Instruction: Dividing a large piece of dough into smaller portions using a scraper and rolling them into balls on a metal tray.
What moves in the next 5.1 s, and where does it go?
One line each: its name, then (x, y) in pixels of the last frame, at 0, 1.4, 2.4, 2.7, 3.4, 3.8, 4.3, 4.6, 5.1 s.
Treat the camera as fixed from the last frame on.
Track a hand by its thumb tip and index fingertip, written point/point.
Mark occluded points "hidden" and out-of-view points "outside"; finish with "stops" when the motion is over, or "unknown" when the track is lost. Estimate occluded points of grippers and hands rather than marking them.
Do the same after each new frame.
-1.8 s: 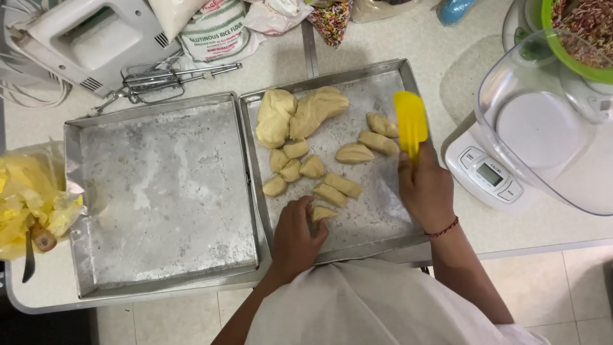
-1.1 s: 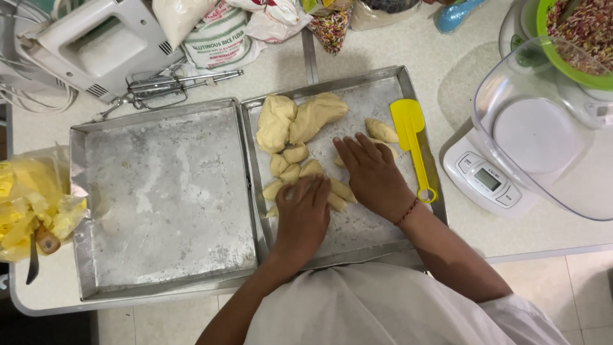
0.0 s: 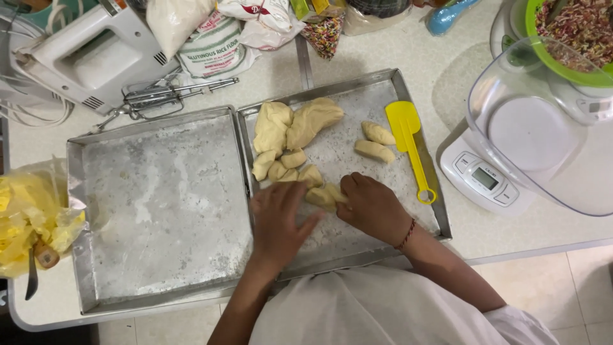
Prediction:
yellow plastic spatula: (409, 143) (409, 143) (409, 143) (409, 143) (397, 148) (397, 148) (392, 160) (363, 161) (352, 162)
large elongated dough lump: (313, 121) (313, 121) (313, 121) (330, 113) (321, 99) (313, 115) stops
small oblong dough piece: (378, 133) (371, 148) (343, 210) stops
small oblong dough piece: (374, 150) (374, 150) (374, 150) (374, 150) (374, 150) (380, 159) (341, 160) (333, 163) (336, 158)
small oblong dough piece: (335, 193) (292, 191) (283, 197) stops
left hand: (324, 211)/(310, 179) (302, 208)/(295, 188) (313, 163)/(302, 130) (334, 139)/(320, 99) (334, 113)/(314, 80) (369, 175)/(369, 146) (344, 179)/(334, 147) (335, 172)/(328, 152) (335, 170)/(329, 154)
right hand: (340, 202)/(348, 197) (367, 161)/(372, 140) (392, 169)/(391, 150) (383, 184)/(382, 163) (382, 179)/(378, 168) (402, 172)/(402, 154) (400, 178)/(401, 166) (373, 177)/(375, 171) (362, 177)/(365, 176)

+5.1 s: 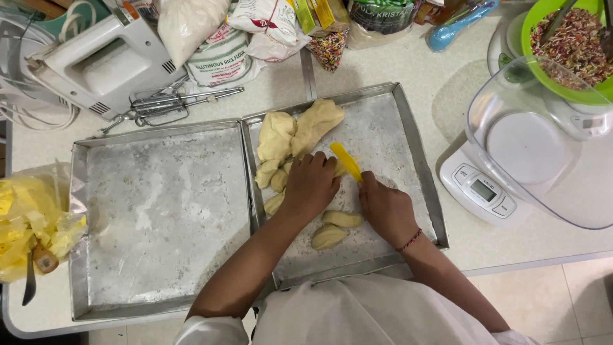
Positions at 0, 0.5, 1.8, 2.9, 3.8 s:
yellow plastic spatula: (353, 172) (354, 169) (387, 153) (386, 160) (356, 185)
small oblong dough piece: (342, 219) (342, 219) (342, 219) (355, 182) (350, 187)
left hand: (337, 179)/(332, 163) (344, 177)/(333, 161) (335, 162)/(339, 136) (349, 200)/(343, 178) (338, 200)/(335, 191)
right hand: (363, 187)/(366, 186) (357, 189)/(365, 196) (388, 151)/(389, 163) (386, 167)/(389, 173) (365, 198)/(376, 191)

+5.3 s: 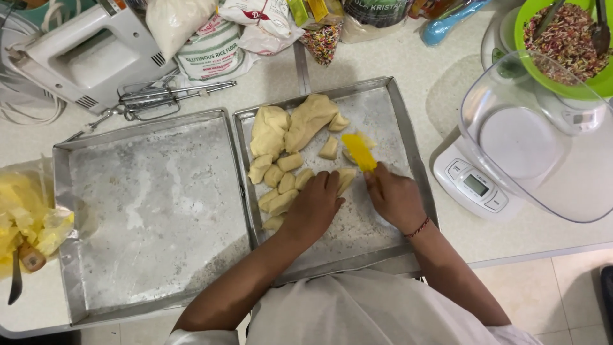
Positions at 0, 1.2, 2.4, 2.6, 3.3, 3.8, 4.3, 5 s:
yellow plastic spatula: (367, 163) (346, 179) (373, 144) (366, 150) (372, 147) (375, 144) (377, 142) (357, 219)
small oblong dough piece: (283, 201) (283, 201) (289, 200) (292, 200) (362, 210) (355, 218) (353, 217) (349, 216)
left hand: (343, 196)/(336, 175) (328, 193)/(332, 194) (288, 213)/(278, 190) (291, 213)/(281, 193) (356, 216)/(357, 192) (351, 232)/(342, 205) (356, 234)/(338, 210) (351, 226)/(334, 225)
right hand: (365, 175)/(377, 183) (360, 191)/(365, 201) (370, 150)/(378, 164) (364, 158)/(370, 165) (371, 155)/(375, 160) (373, 152)/(378, 161) (376, 150)/(380, 162) (369, 231)/(383, 243)

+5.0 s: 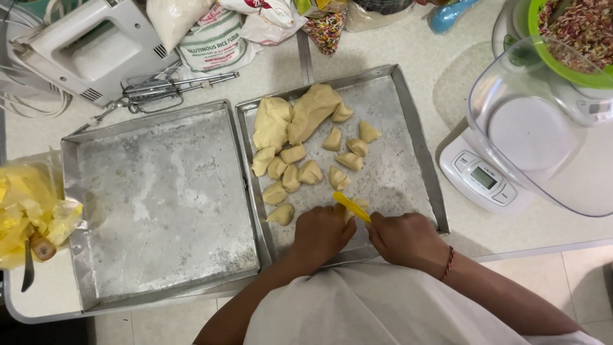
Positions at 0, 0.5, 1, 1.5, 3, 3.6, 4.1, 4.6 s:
yellow plastic spatula: (361, 213) (356, 212) (353, 208) (397, 134) (368, 118) (367, 120) (369, 117) (401, 118)
small dough chunk: hidden hidden hidden (366, 177) (515, 126) stops
small dough chunk: hidden hidden hidden (340, 210) (353, 182) stops
left hand: (355, 220)/(338, 218) (354, 218)/(336, 219) (353, 222)/(337, 226) (349, 213)/(331, 221) (340, 193)/(339, 180) (271, 165)/(257, 149) (254, 176)/(243, 165) (248, 164)/(237, 151)
right hand: (373, 224)/(387, 237) (380, 230)/(382, 237) (377, 220)/(376, 219) (393, 149)/(409, 155) (512, 124)/(511, 116) (373, 146)/(383, 140) (372, 143)/(377, 139) (405, 145)/(409, 140)

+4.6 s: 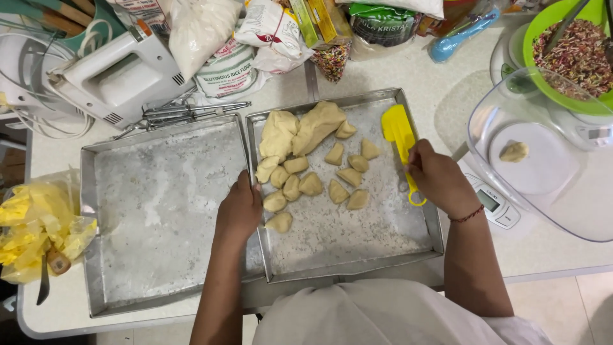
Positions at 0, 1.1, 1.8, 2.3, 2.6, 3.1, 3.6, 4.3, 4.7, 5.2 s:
small dough chunk: (513, 151) (343, 170) (330, 159) (326, 156) (327, 156) (335, 158) (323, 161) (332, 159) (328, 153) (326, 157)
left hand: (256, 186)/(246, 173) (324, 160)/(339, 158) (326, 142)/(343, 147) (315, 139)/(330, 144) (322, 145)/(335, 144) (326, 142)/(341, 143) (316, 139)/(335, 140) (321, 139)/(341, 146) (323, 138)/(335, 147) (327, 149)/(332, 142)
right hand: (408, 170)/(411, 164) (340, 183)/(347, 158) (333, 155)/(328, 146) (326, 161)/(327, 153) (319, 165)/(326, 164) (342, 150)/(335, 146) (318, 165)/(320, 160) (342, 157)/(339, 156) (324, 164)/(328, 140) (322, 169)/(340, 147)

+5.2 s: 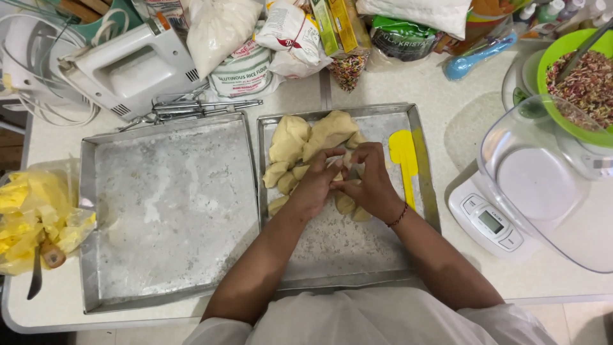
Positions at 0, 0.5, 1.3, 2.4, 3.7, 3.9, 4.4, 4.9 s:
small dough chunk: (338, 169) (344, 172) (337, 176) (341, 167) (336, 163) (335, 166) (334, 155) (328, 139)
left hand: (339, 160)/(344, 153) (343, 151)/(356, 157) (342, 158)/(338, 142) (343, 153)/(350, 162) (338, 150)/(338, 143) (344, 158)/(339, 139) (331, 146)/(343, 145) (328, 133)/(335, 127)
right hand: (333, 180)/(354, 159) (351, 163)/(345, 159) (330, 186)/(336, 149) (338, 172)/(347, 164) (333, 168)/(345, 155) (331, 176)/(332, 152) (342, 160)/(345, 134) (350, 134)/(343, 136)

